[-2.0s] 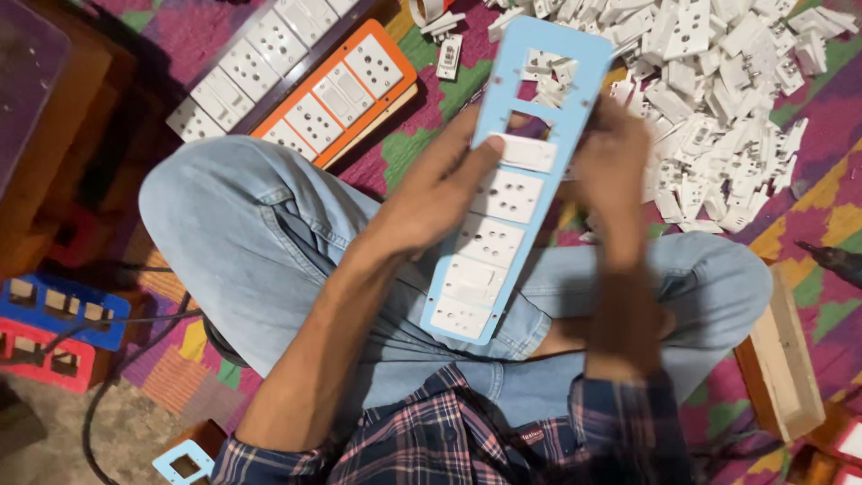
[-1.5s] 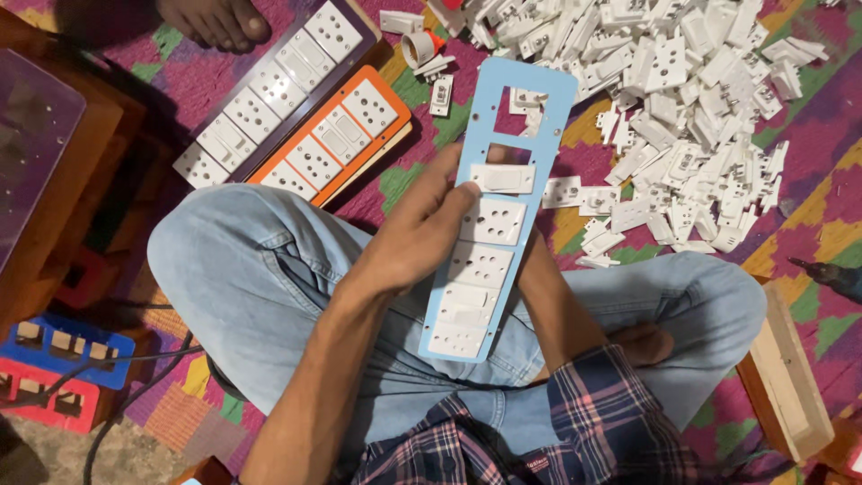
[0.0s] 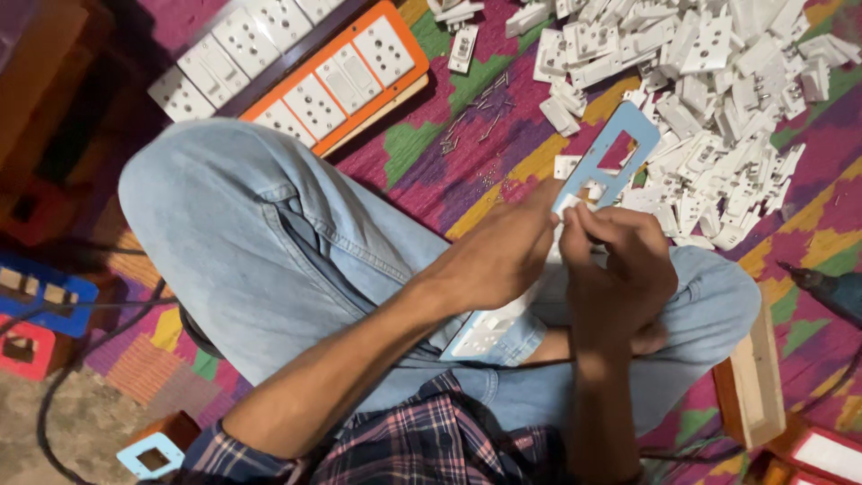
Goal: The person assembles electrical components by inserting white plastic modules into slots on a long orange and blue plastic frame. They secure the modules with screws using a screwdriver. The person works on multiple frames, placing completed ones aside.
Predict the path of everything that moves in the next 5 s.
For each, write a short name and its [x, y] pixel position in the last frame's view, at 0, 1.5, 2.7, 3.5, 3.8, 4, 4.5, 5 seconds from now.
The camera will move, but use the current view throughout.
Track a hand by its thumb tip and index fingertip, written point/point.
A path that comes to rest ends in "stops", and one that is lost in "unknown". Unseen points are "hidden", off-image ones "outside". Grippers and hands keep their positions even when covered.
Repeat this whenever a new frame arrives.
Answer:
light blue switchboard faceplate: [555, 236] [527, 238] [531, 215] [526, 190] [485, 206] [497, 210] [488, 206] [479, 202]
white rocker switch module: [567, 206] [542, 197] [547, 176] [529, 167] [494, 201] [504, 207] [495, 203] [486, 201]
left hand: [555, 222]/[570, 182] [526, 209]/[530, 186] [523, 186]/[535, 162] [492, 154]/[529, 117] [486, 174]/[553, 155] [496, 183]/[564, 174] [489, 180]/[556, 166] [490, 166]/[560, 156]
right hand: [569, 217]/[581, 212] [537, 218]/[545, 196] [609, 195]/[600, 179] [582, 199]/[581, 181] [553, 220]/[579, 194] [550, 223]/[574, 208] [520, 232]/[528, 224] [507, 228]/[523, 215]

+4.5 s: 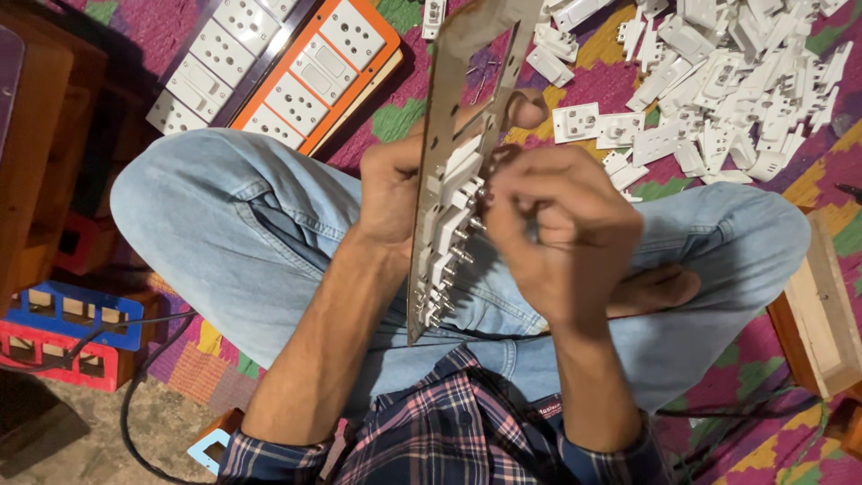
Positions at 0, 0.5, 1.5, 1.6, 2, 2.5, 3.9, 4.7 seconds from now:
light blue switchboard faceplate: [455, 168] [449, 167] [469, 122] [476, 112] [506, 123] [519, 124] [463, 119] [493, 137]
white rocker switch module: [462, 164] [456, 164] [473, 99] [479, 97] [490, 115] [526, 117] [464, 107] [498, 132]
white rocker switch module: hidden hidden [586, 26] [627, 42] [662, 54] [519, 83] [463, 67] [512, 91]
left hand: [449, 141]/[522, 114] [451, 126]/[527, 103] [456, 71]/[460, 72] [479, 70]/[461, 67] [522, 107]/[493, 49] [502, 92]/[501, 43] [413, 83]/[453, 58] [472, 106]/[500, 89]
right hand: [493, 190]/[497, 180] [482, 188]/[492, 172] [588, 42]/[608, 27] [639, 36]/[632, 34] [684, 82]/[672, 32] [587, 64]/[566, 50] [457, 94]/[451, 62] [531, 112]/[537, 89]

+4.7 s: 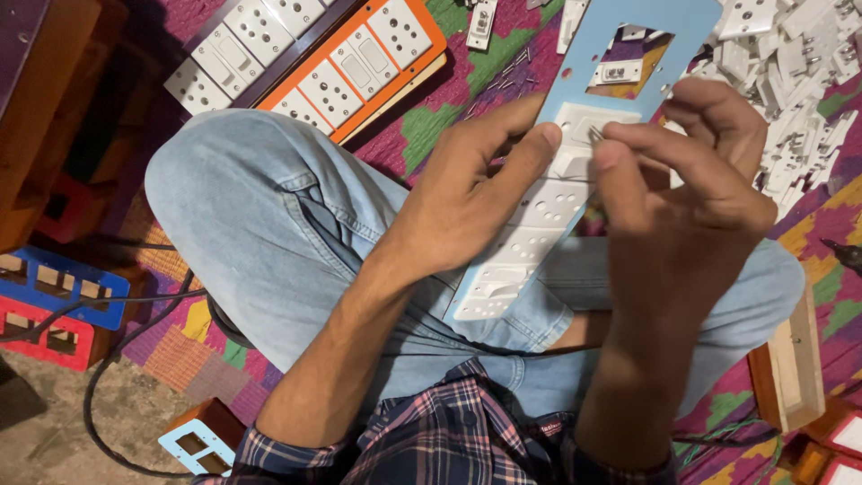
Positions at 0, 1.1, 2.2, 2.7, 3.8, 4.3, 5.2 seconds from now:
light blue switchboard faceplate: [566, 168] [580, 196] [562, 197] [559, 200] [544, 217] [540, 214] [516, 210]
white rocker switch module: [572, 164] [577, 191] [569, 180] [562, 187] [557, 213] [553, 210] [524, 205]
white rocker switch module: [593, 127] [605, 157] [582, 150] [573, 154] [570, 179] [565, 175] [535, 173]
left hand: [553, 136]/[578, 122] [565, 172]/[584, 143] [549, 142]/[575, 119] [549, 133]/[572, 112] [577, 153]/[642, 129] [571, 148]/[642, 119] [541, 132]/[603, 108]
right hand: [605, 149]/[619, 128] [593, 167]/[593, 172] [630, 156]/[625, 156] [518, 194]/[522, 179] [627, 198]/[644, 177] [606, 200]/[623, 177] [569, 205]/[606, 179]

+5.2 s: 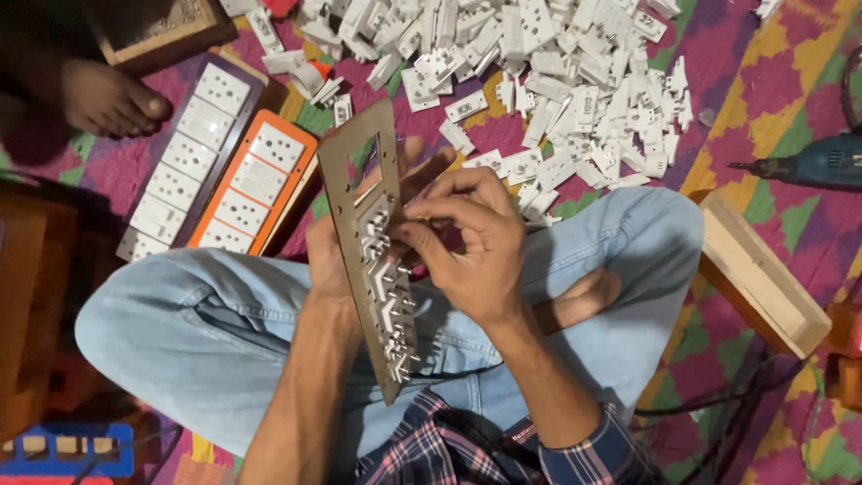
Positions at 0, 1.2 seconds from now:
light blue switchboard faceplate: [370, 249] [502, 238]
white rocker switch module: [376, 242] [505, 215]
white rocker switch module: [373, 216] [505, 193]
left hand: [355, 186]/[408, 149] [486, 185]/[489, 123]
right hand: [402, 230]/[408, 202] [554, 188]/[556, 155]

